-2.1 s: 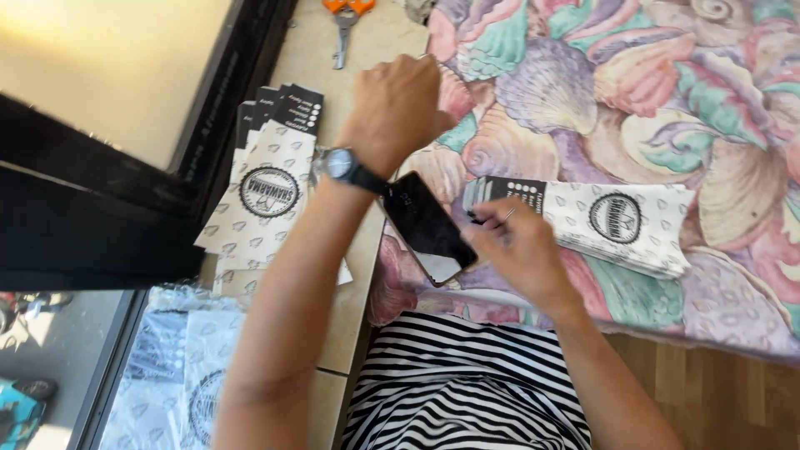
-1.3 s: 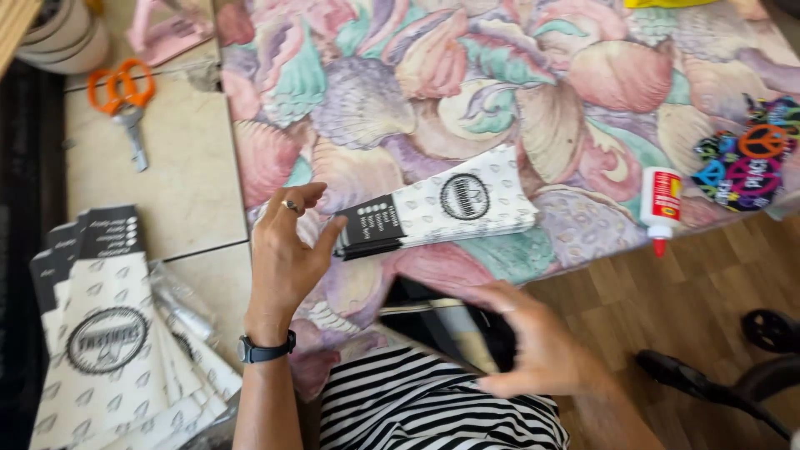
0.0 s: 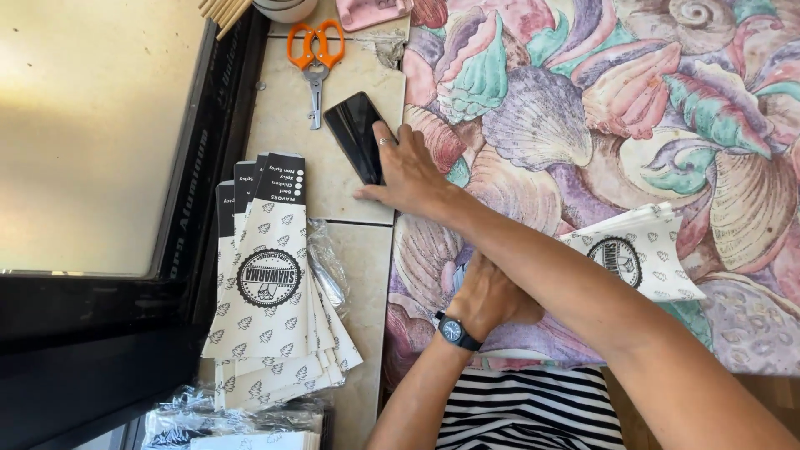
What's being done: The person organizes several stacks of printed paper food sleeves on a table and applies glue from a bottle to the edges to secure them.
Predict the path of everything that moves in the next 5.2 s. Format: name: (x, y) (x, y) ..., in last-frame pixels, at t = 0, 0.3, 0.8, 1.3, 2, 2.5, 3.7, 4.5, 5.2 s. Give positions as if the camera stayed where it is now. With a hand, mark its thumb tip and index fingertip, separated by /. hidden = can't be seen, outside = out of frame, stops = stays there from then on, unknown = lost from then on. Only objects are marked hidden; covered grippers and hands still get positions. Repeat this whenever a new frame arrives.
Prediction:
stack of printed paper sleeves: (598, 265) (562, 280) (558, 276) (383, 239) (372, 245) (425, 273) (549, 209) stops
left hand: (523, 283)/(517, 267) (497, 285)/(504, 255) (492, 319)/(486, 279) (412, 313)/(365, 314) (396, 310)/(363, 328) (427, 358)/(357, 321) (499, 246)/(501, 176) (525, 321)/(536, 308) (521, 322)/(535, 311)
right hand: (363, 201)/(379, 128) (506, 278)/(495, 204) (698, 272)/(711, 256) (431, 170)/(427, 146) (398, 156)/(401, 146) (452, 159)/(476, 182) (653, 223)/(658, 205) (604, 332)/(607, 310) (625, 328)/(628, 322)

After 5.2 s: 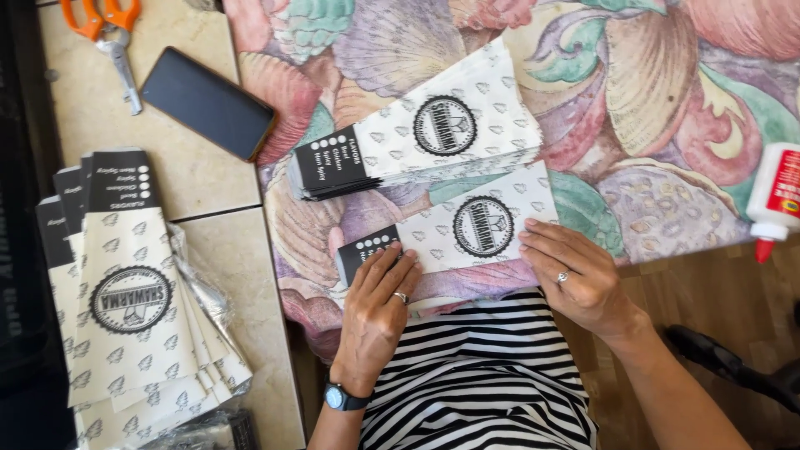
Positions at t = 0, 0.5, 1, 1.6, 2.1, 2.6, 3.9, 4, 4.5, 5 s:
white glue bottle with red cap: (778, 193) (778, 193) (778, 196) (733, 239) (598, 258) (615, 256) (524, 239) (603, 212) (631, 207) (631, 207)
left hand: (408, 279)/(420, 264) (407, 276)/(424, 266) (441, 276)/(435, 257) (456, 280)/(450, 264) (436, 245)/(428, 253) (430, 228)/(420, 238) (436, 215)/(430, 223) (453, 242)/(422, 228) (377, 293)/(393, 285) (379, 291)/(396, 280)
right hand: (521, 255)/(519, 250) (529, 253)/(525, 250) (778, 211)/outside (727, 251)/(758, 210) (580, 273)/(618, 246) (595, 265)/(642, 244) (511, 250)/(548, 235) (606, 218)/(633, 226) (526, 272)/(523, 265) (522, 261)/(519, 258)

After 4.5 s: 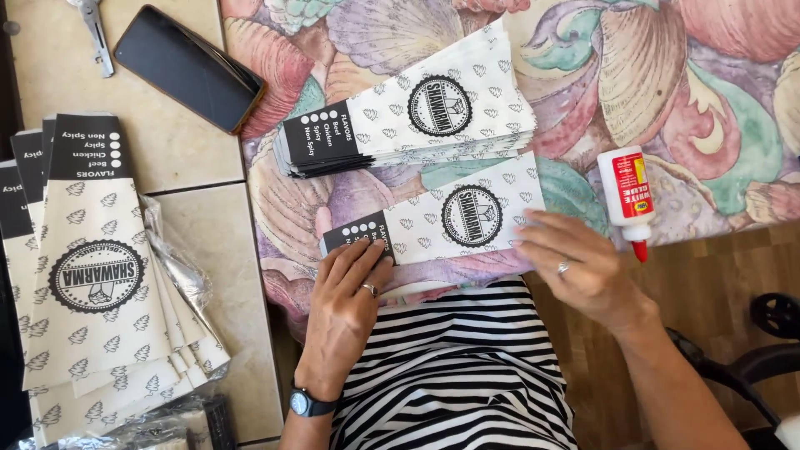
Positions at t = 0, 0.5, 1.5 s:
left hand: (368, 273)/(384, 265) (370, 271)/(388, 260) (396, 258)/(398, 258)
right hand: (518, 255)/(516, 247) (514, 245)/(512, 241) (487, 231)/(466, 189)

